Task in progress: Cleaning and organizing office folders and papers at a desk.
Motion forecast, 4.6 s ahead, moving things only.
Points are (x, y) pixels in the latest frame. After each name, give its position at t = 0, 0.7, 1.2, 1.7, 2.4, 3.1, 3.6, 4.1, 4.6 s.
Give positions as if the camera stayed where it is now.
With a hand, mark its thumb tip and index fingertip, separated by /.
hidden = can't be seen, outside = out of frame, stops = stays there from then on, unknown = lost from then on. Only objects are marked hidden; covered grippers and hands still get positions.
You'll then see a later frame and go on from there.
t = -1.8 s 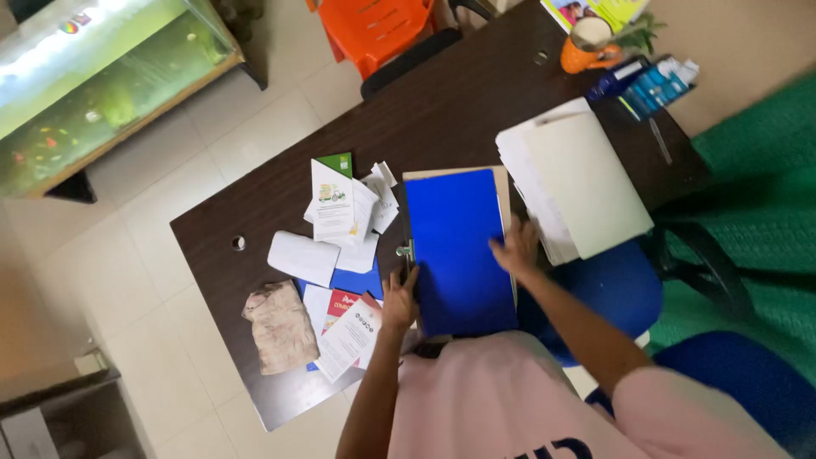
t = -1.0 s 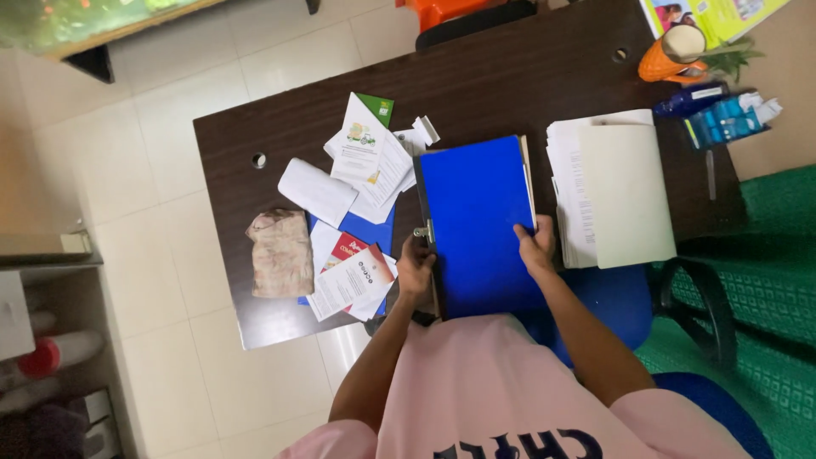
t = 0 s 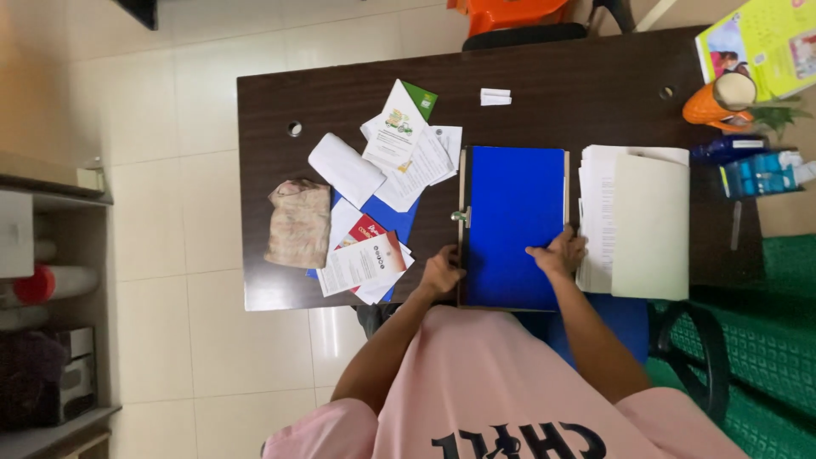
tan folder: (567, 191) (556, 193) (569, 214) hidden hidden hidden hidden hidden hidden
white leaflet with red edge: (362, 264) (362, 264) (378, 257) (380, 253) (384, 240) (387, 241) (371, 242) (353, 234) (351, 234)
red leaflet: (363, 232) (363, 232) (363, 232) (363, 232) (363, 232) (363, 232) (373, 210) (395, 240) (381, 208)
plain white sheets: (344, 222) (344, 222) (344, 222) (344, 222) (384, 265) (377, 267) (364, 258) (389, 263) (356, 253)
left hand: (463, 272)/(453, 245) (446, 277)/(438, 254) (364, 262)/(357, 247) (353, 254)/(357, 231) (356, 262)/(368, 226) (367, 263)/(355, 223) (359, 253)/(343, 224) (339, 242)/(331, 231) (334, 235)/(337, 231)
right hand: (527, 248)/(574, 222) (530, 246)/(559, 227) (486, 236)/(492, 226) (397, 267)/(418, 236) (404, 246)/(424, 236) (409, 256)/(421, 242) (400, 257)/(413, 245) (440, 261)/(444, 252) (422, 262)/(428, 264)

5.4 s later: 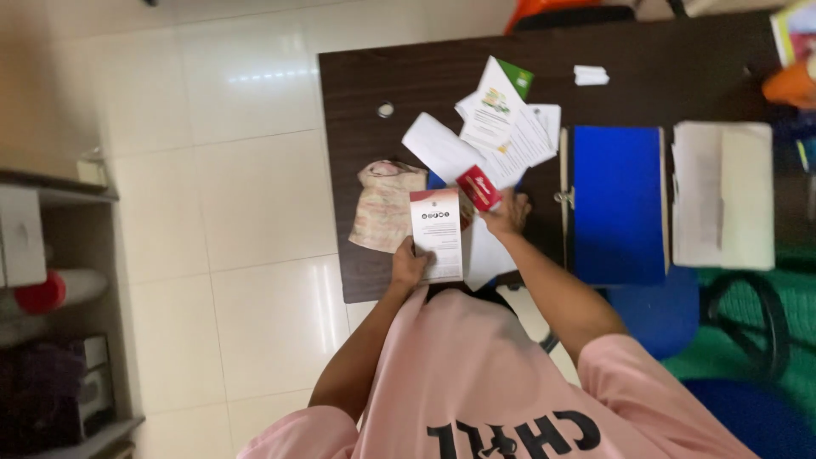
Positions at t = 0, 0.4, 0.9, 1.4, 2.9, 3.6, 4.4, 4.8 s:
white leaflet with red edge: (436, 235) (437, 217) (469, 179) (431, 196) (340, 199) (364, 219) (385, 184) (404, 180)
red leaflet: (477, 190) (489, 203) (461, 228) (432, 239) (361, 240) (375, 265) (394, 235) hidden
plain white sheets: (485, 255) (485, 255) (485, 255) (491, 232) (392, 223) (407, 248) (435, 218) (455, 223)
white folded envelope: (437, 147) (437, 147) (437, 147) (437, 147) (437, 147) (429, 150) (423, 216) (421, 222)
left hand: (432, 253)/(422, 242) (431, 235)/(428, 224) (446, 212)/(459, 210) (432, 241)/(429, 229) (362, 244)/(351, 229) (378, 268)/(368, 251) (406, 236)/(399, 214) (421, 227)/(410, 215)
right hand: (478, 212)/(498, 190) (510, 195)/(512, 192) (493, 249)/(491, 250) (497, 247)/(521, 228) (481, 242)/(523, 210) (446, 160)/(472, 129) (435, 228)/(435, 203) (441, 216)/(451, 205)

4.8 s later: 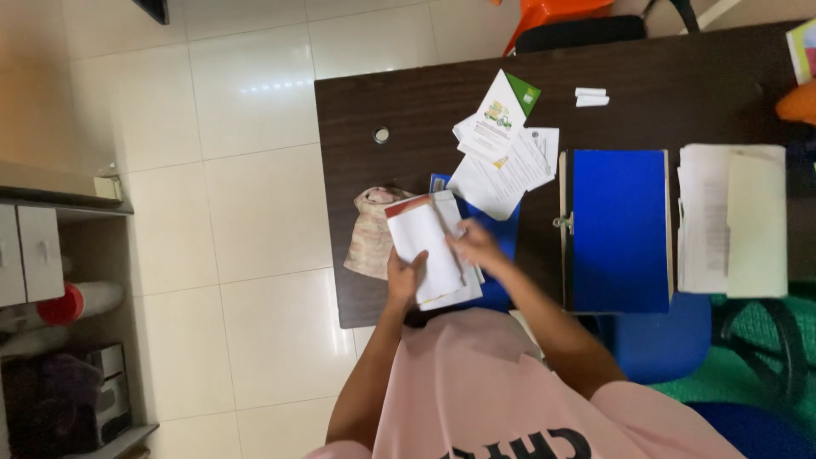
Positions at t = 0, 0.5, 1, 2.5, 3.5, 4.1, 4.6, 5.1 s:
white leaflet with red edge: (408, 205) (423, 220) (407, 215) hidden hidden hidden (374, 208) (385, 204)
plain white sheets: (459, 255) (470, 256) (469, 240) (447, 225) hidden hidden hidden hidden
white folded envelope: (425, 252) (446, 236) (445, 230) hidden hidden hidden hidden hidden
green and white brochure: (501, 115) (487, 105) (440, 136) (427, 249) (417, 216) hidden hidden hidden
printed white sheet: (520, 156) (520, 156) (520, 156) (470, 156) (464, 210) (419, 223) (424, 233) (429, 236)
small white printed cards: (544, 148) (544, 148) (544, 148) (544, 148) (544, 148) (544, 148) (510, 153) (495, 164)
left hand: (426, 253)/(414, 239) (437, 264)/(424, 251) (431, 255)/(421, 245) (423, 258)/(414, 247) (443, 228)/(439, 220) (384, 245)/(400, 231) (414, 240)/(404, 235) (423, 241)/(413, 236)
right hand: (446, 239)/(456, 226) (495, 108)/(516, 52) (482, 164)/(479, 164) (493, 180)/(515, 137) (469, 266)/(457, 253) (473, 222)/(481, 218) (517, 163)/(532, 143) (498, 181)/(518, 138)

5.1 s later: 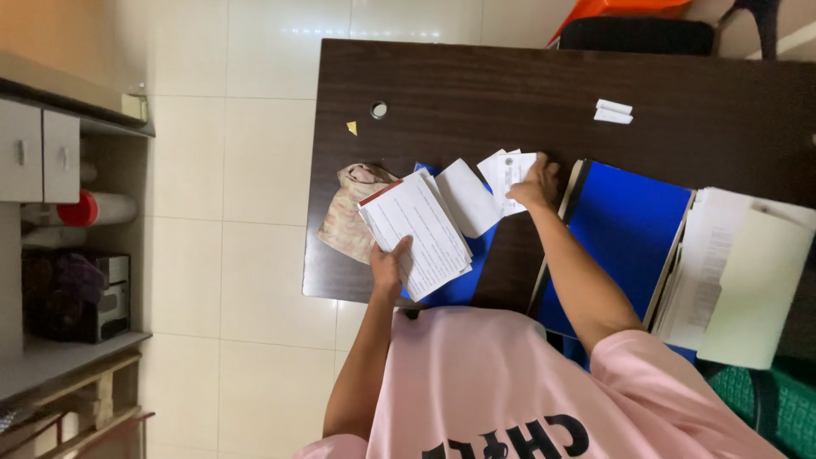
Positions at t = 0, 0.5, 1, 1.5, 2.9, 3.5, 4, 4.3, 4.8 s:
white leaflet with red edge: (380, 194) (389, 193) (408, 179) (368, 188) (559, 227) (714, 279) (814, 288) (800, 289) hidden
printed white sheet: (416, 236) (421, 237) (425, 218) (393, 238) (568, 302) (745, 368) outside outside outside
small white printed cards: (509, 177) (520, 173) (442, 230) (384, 240) hidden hidden hidden hidden hidden
blank white paper: (468, 198) (468, 198) (468, 198) (446, 214) (610, 324) outside outside outside outside
white pen: hidden hidden hidden hidden (810, 293) (810, 293) (810, 293) (797, 308) outside
left hand: (408, 240)/(401, 232) (414, 240)/(408, 229) (415, 226)/(421, 216) (388, 239)/(385, 224) (537, 291)/(539, 271) (682, 349)/(680, 318) (791, 347)/(779, 327) (794, 347)/(776, 323) (775, 335)/(754, 309)
right hand: (507, 196)/(539, 156) (528, 178)/(536, 166) (444, 238)/(456, 204) (458, 216)/(491, 180) (599, 293)/(616, 295) (669, 313)/(720, 327) (812, 312)/outside (798, 324)/(815, 320) outside

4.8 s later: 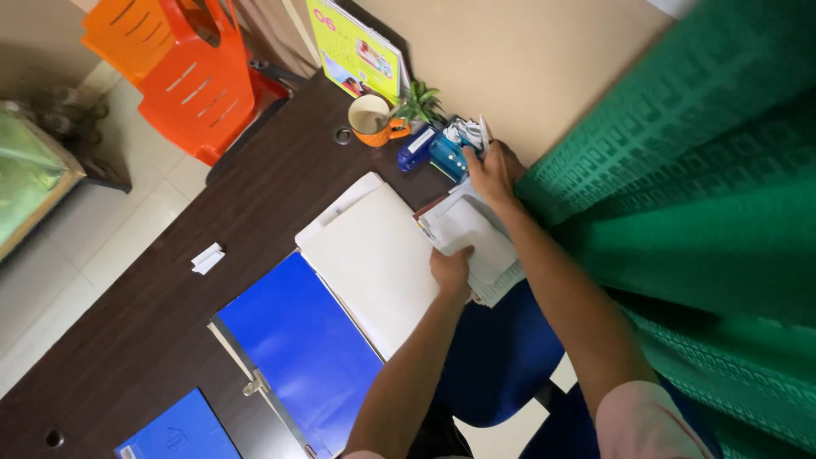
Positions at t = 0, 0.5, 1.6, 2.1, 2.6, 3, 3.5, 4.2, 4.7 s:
printed white sheet: (474, 242) (472, 237) (467, 198) (474, 194) (478, 203) stops
blank white paper: (469, 236) (468, 231) (459, 190) (468, 190) (478, 203) stops
white pen: (485, 134) (486, 132) (498, 143) (500, 134) (494, 208) (499, 185) (479, 191) hidden hidden
teal desk organizer: (456, 150) (460, 155) (472, 164) (468, 152) (476, 154) stops
left hand: (472, 249)/(451, 240) (472, 238)/(447, 231) (472, 212)/(428, 209) (474, 211)/(437, 202) (458, 280)/(437, 254) (447, 318)/(438, 292) (451, 320)/(444, 295) (326, 409)/(295, 391) (322, 396)/(297, 384)
right hand: (465, 151)/(482, 152) (484, 154)/(491, 150) (494, 164)/(502, 162) (488, 152)/(497, 150) (486, 214)/(500, 212) (498, 204)/(491, 200) (480, 207)/(482, 185) (395, 341)/(394, 323) (358, 383)/(373, 355)

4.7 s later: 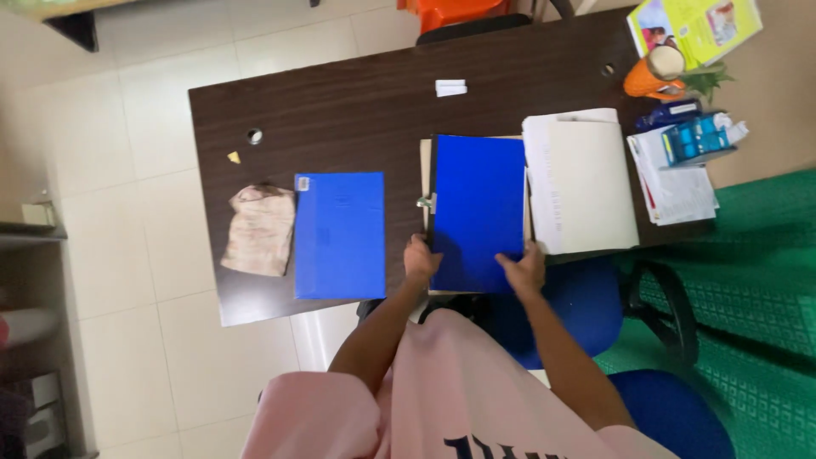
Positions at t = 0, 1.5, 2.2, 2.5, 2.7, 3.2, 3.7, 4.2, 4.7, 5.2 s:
blue folder with metal clip: (477, 213) (281, 204) (302, 202) (330, 201) (324, 200) (355, 196) (436, 183) (420, 184) (344, 180) (395, 193)
blue folder with sticker: (339, 236) (339, 236) (339, 236) (339, 236) (339, 236) (339, 236) (348, 228) (354, 228) (317, 227) (344, 224)
left hand: (439, 253)/(423, 232) (305, 236)/(298, 202) (308, 235)/(308, 202) (287, 229)/(293, 211) (280, 226)/(286, 206) (340, 266)/(337, 244) (322, 278)/(291, 238) (323, 265)/(317, 252) (313, 257)/(302, 238) (335, 262)/(305, 241)
right hand: (497, 255)/(520, 242) (304, 255)/(309, 229) (329, 263)/(341, 228) (397, 243)/(394, 221) (386, 243)/(381, 225) (384, 236)/(385, 223) (452, 231)/(459, 214) (442, 232)/(448, 209) (377, 236)/(388, 214) (418, 241)/(426, 223)

